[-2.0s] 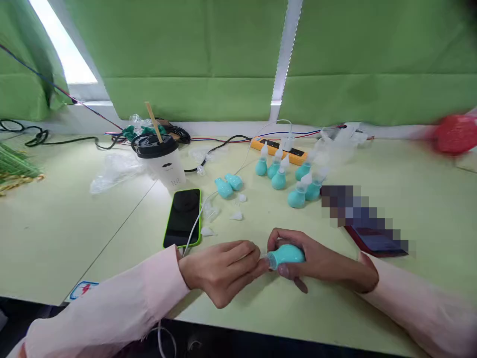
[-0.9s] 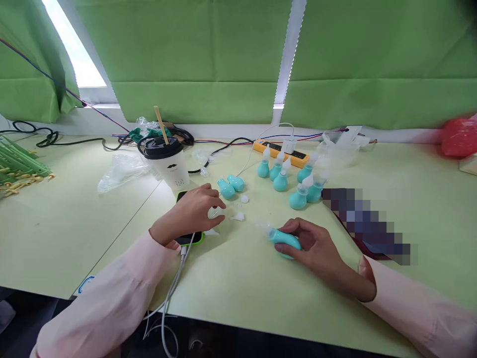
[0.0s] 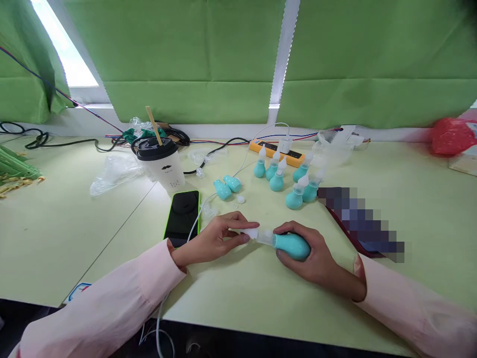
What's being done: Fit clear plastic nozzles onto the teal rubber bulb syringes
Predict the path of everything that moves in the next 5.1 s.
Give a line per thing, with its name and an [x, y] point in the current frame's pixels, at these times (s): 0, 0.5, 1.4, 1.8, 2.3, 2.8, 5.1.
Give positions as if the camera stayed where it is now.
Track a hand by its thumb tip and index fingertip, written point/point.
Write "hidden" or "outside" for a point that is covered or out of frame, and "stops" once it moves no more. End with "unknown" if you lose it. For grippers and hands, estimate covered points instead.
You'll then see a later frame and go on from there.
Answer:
teal rubber bulb: [292, 246] [292, 251] [287, 246] [289, 250] [289, 252] [292, 253] [255, 180]
clear plastic nozzle base: [266, 237] [265, 242] [265, 248] [266, 247] [266, 248] [268, 242] [258, 169]
white conical nozzle tip: [250, 234] [253, 239] [254, 249] [255, 244] [254, 248] [252, 240] [259, 161]
left hand: [250, 239]/[263, 227] [253, 248]/[258, 238] [250, 251]/[255, 253] [252, 252]/[260, 241] [251, 257]/[263, 251] [257, 253]/[260, 231] [215, 199]/[221, 196]
right hand: [278, 251]/[276, 239] [274, 257]/[279, 243] [271, 258]/[275, 250] [270, 256]/[277, 249] [268, 259]/[275, 252] [272, 259]/[276, 244] unknown

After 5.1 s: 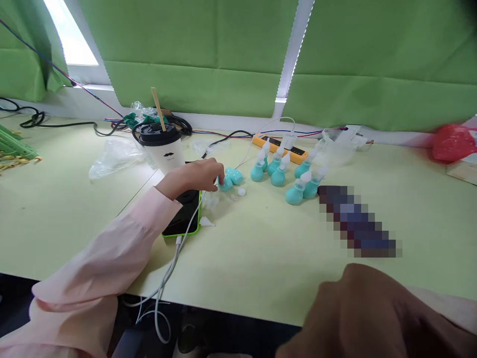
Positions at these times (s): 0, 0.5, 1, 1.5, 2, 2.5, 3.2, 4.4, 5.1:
clear plastic nozzle base: [212, 203] [212, 203] [229, 201] [274, 222] [278, 222] [278, 222] [279, 222] [280, 228] [279, 227]
left hand: [217, 189]/[223, 186] [203, 203]/[217, 195] [226, 208]/[236, 196] [268, 234]/[276, 209] [238, 200]/[236, 201] [240, 202]/[244, 199] [259, 213]/[258, 212] [260, 240]/[281, 227] [260, 249]/[282, 234]

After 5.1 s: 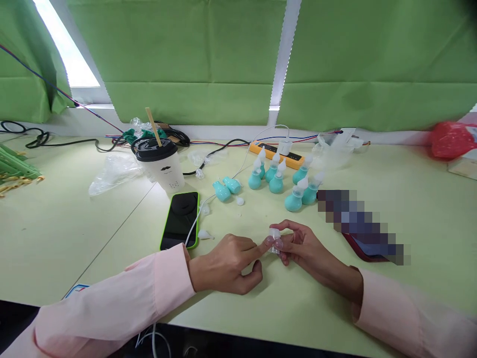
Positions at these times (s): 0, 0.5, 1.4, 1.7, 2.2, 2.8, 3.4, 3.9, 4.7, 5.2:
teal rubber bulb: [221, 191] [224, 191] [256, 235] [257, 236] [257, 240] [259, 240] [260, 238] [261, 241] [291, 242] [291, 251]
clear plastic nozzle base: [274, 241] [276, 240] [295, 223] [286, 239] [279, 245] [284, 247] [286, 242] [289, 236] [282, 219] [277, 229]
left hand: [259, 263]/[281, 246] [230, 196]/[225, 179] [253, 237]/[260, 223] [255, 229]/[263, 227] [263, 238]/[264, 233] [266, 247]/[266, 235] [269, 250]/[266, 235] [260, 231]/[270, 244] [236, 197]/[242, 192] [240, 190]/[244, 183]
right hand: [273, 243]/[270, 232] [273, 246]/[274, 235] [285, 232]/[279, 218] [285, 250]/[275, 232] [284, 258]/[276, 253] [280, 254]/[278, 250] [284, 235]/[277, 238] [297, 241]/[278, 230] [289, 223]/[281, 230] [281, 234]/[275, 237]

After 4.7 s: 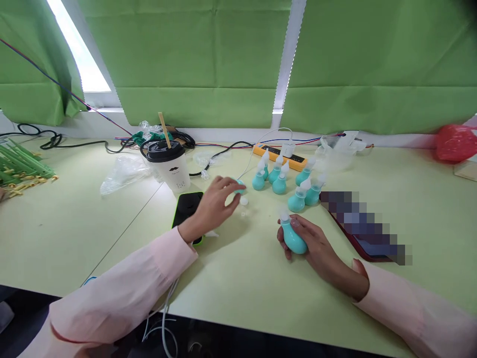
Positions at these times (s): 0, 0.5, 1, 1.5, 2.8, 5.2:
teal rubber bulb: [294, 238] [292, 245] [296, 246] [302, 246] [301, 256] [265, 199]
clear plastic nozzle base: [285, 218] [280, 227] [282, 230] [286, 230] [279, 245] [267, 188]
white conical nozzle tip: hidden hidden hidden [259, 187] [266, 238] [269, 180]
left hand: [241, 196]/[247, 192] [245, 190]/[247, 183] [241, 191]/[247, 189] [261, 192]/[262, 191] [268, 240]/[273, 233] [241, 211]/[249, 210]
right hand: [292, 221]/[284, 228] [284, 232]/[279, 235] [288, 235]/[281, 238] [292, 237]/[288, 242] [287, 257]/[277, 242] [326, 326]/[306, 316]

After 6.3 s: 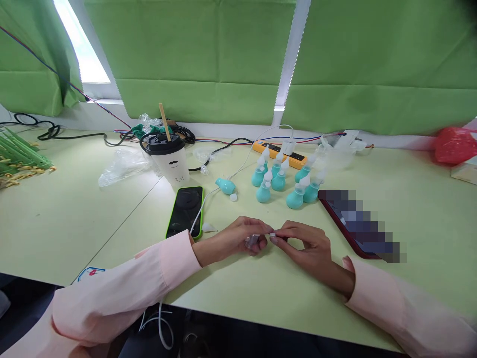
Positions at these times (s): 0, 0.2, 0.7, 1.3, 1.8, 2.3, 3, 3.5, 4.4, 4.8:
clear plastic nozzle base: [253, 242] [261, 232] [265, 232] [267, 230] [265, 229] [266, 230] [266, 230] [274, 234] [277, 237] [276, 238]
left hand: [272, 229]/[276, 236] [267, 234]/[272, 219] [271, 233]/[272, 224] [272, 236]/[270, 223] [271, 238]/[269, 220] [272, 240]/[271, 223] [273, 234]/[270, 219] [271, 230]/[275, 222] [274, 238]/[283, 245] [279, 251]/[285, 244]
right hand: [276, 239]/[273, 239] [275, 237]/[274, 237] [274, 233]/[276, 240] [272, 239]/[278, 243] [272, 238]/[267, 233] [272, 240]/[266, 234] [271, 243]/[268, 223] [270, 247]/[269, 221] [270, 249]/[269, 223] [270, 251]/[269, 227]

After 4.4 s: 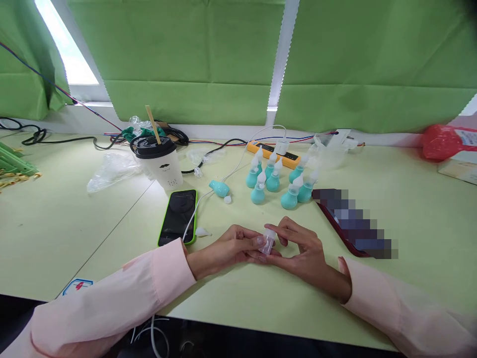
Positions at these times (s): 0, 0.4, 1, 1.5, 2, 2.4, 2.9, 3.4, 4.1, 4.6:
teal rubber bulb: [219, 188] [219, 188] [219, 188] [224, 186] [253, 223] [253, 229] [254, 231] [255, 230] [257, 229] [255, 237]
clear plastic nozzle base: [268, 242] [268, 243] [273, 226] [272, 225] [278, 232] [279, 239] [276, 241] [279, 237] stops
left hand: [267, 242]/[277, 248] [272, 255]/[279, 247] [219, 189]/[231, 179] [228, 194]/[231, 180] [251, 224]/[249, 211] [256, 230]/[259, 217] [257, 230]/[259, 220] [258, 235]/[261, 221] [259, 245]/[259, 217] [266, 256]/[265, 230]
right hand: [264, 252]/[262, 227] [264, 254]/[263, 230] [267, 237]/[270, 215] [268, 236]/[267, 215] [277, 242]/[274, 218] [281, 252]/[272, 233] [282, 253]/[267, 238] [280, 249]/[268, 235] [281, 235]/[267, 227] [282, 234]/[266, 228]

